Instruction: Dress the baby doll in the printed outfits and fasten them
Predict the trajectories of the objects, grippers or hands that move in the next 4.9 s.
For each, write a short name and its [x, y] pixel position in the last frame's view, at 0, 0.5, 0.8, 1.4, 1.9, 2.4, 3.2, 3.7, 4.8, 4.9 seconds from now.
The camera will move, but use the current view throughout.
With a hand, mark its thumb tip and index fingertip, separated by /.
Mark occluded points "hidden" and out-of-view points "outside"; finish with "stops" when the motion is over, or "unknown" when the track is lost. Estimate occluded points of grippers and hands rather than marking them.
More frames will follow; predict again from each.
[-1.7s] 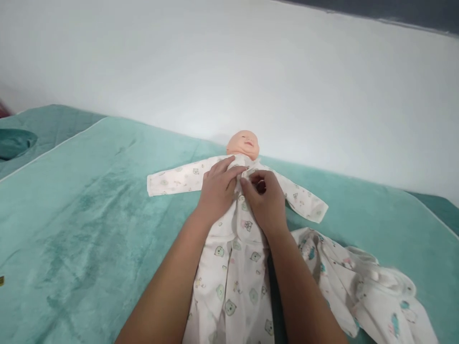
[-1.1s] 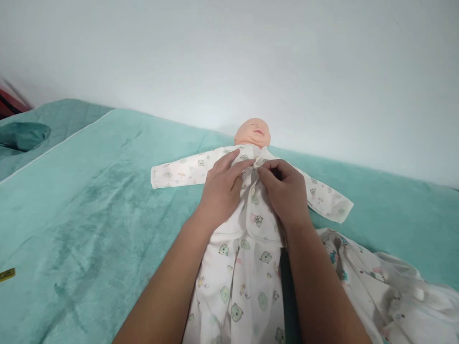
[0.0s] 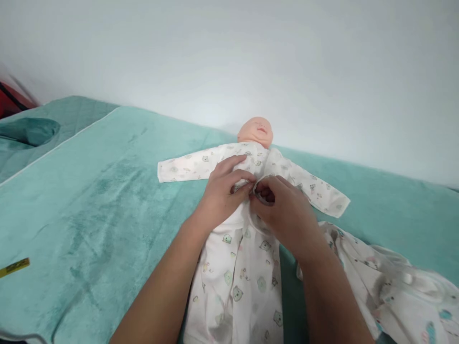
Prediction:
bear-print baby shirt: [252, 177] [256, 183] [255, 179] [256, 179] [255, 181] [254, 181] [256, 181] [254, 181] [211, 175] [211, 175]
left hand: [249, 185]/[256, 185] [251, 187]/[257, 187] [249, 187]/[258, 185] [247, 186]/[260, 184] [247, 187]/[257, 186] [243, 188]/[256, 188] [245, 186]/[258, 182] [241, 187]/[254, 187] [187, 153]/[183, 162] [183, 153]/[179, 162]
right hand: [257, 197]/[259, 198] [266, 195]/[268, 195] [262, 189]/[263, 188] [262, 184]/[260, 184] [260, 188]/[260, 186] [259, 188]/[259, 186] [264, 185]/[265, 185] [260, 187]/[259, 186] [302, 179]/[304, 179] [304, 179]/[306, 178]

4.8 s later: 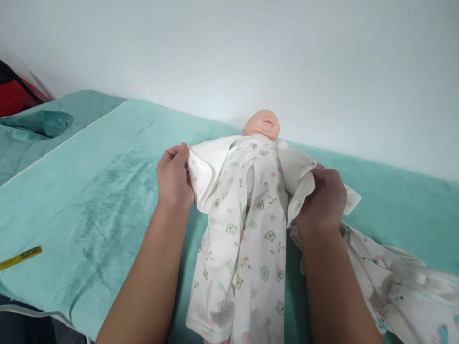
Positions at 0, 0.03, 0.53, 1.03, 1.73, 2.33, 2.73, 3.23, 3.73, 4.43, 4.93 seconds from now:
baby doll: [254, 172] [254, 172] [254, 172] [254, 172] [254, 172] [254, 172] [254, 170] [263, 170] [270, 172] [256, 168] [256, 168]
bear-print baby shirt: [215, 167] [215, 167] [262, 180] [311, 193] [291, 197] [293, 195] [203, 179] [207, 178] [208, 180] [204, 181] [303, 197]

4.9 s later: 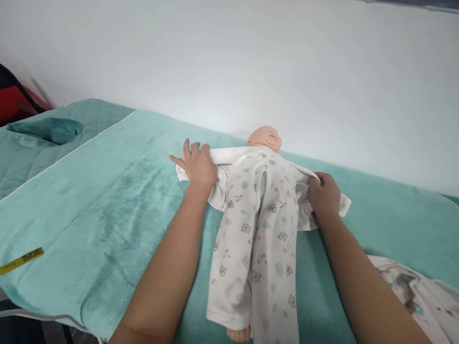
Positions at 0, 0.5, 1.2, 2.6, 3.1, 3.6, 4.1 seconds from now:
baby doll: [262, 175] [262, 175] [258, 166] [253, 175] stops
bear-print baby pants: [257, 239] [257, 239] [257, 239] [252, 247] [251, 256] stops
left hand: [204, 162]/[211, 151] [224, 158]/[230, 150] [298, 177]/[296, 178] [250, 160]/[245, 156] [251, 172]/[235, 181] [233, 212]/[229, 207] [231, 235]/[220, 232]
right hand: [313, 180]/[311, 176] [314, 177]/[314, 173] [314, 177]/[311, 173] [287, 181]/[286, 173] [294, 183]/[297, 187] [283, 218]/[293, 225] [280, 243]/[288, 250]

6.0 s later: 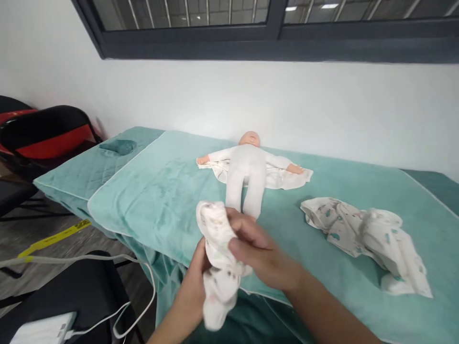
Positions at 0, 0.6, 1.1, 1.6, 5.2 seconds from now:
baby doll: [247, 164] [249, 166] [227, 146] [193, 149] [193, 149]
bear-print baby pants: [219, 260] [208, 222] [208, 222] [208, 222] hidden
teal-print baby shirt: [336, 223] [336, 223] [336, 223] [336, 223] [264, 193]
left hand: [223, 270]/[215, 235] [242, 171]/[235, 167] [217, 146]/[218, 150] [179, 155]/[178, 150] [256, 167]/[262, 169]
right hand: [235, 245]/[235, 250] [256, 148]/[267, 143] [230, 128]/[233, 137] [229, 143]/[235, 150] [301, 221]/[300, 196]

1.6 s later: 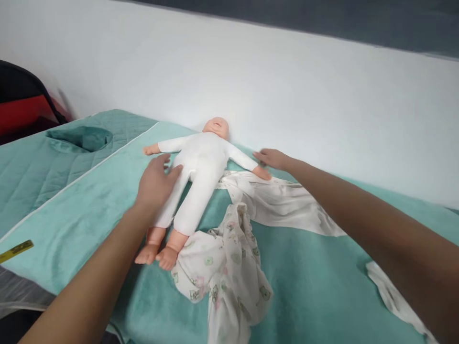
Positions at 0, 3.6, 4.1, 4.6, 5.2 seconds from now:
teal-print baby shirt: [394, 298] [298, 234] [296, 246] [315, 230] [258, 267]
left hand: [180, 170]/[177, 159] [315, 212]/[318, 212] [303, 216]/[305, 212] [458, 236]/outside [274, 208]/[274, 205]
right hand: [252, 154]/[256, 163] [407, 332]/[396, 278] [426, 318]/[411, 276] outside/[426, 264] [291, 234]/[289, 214]

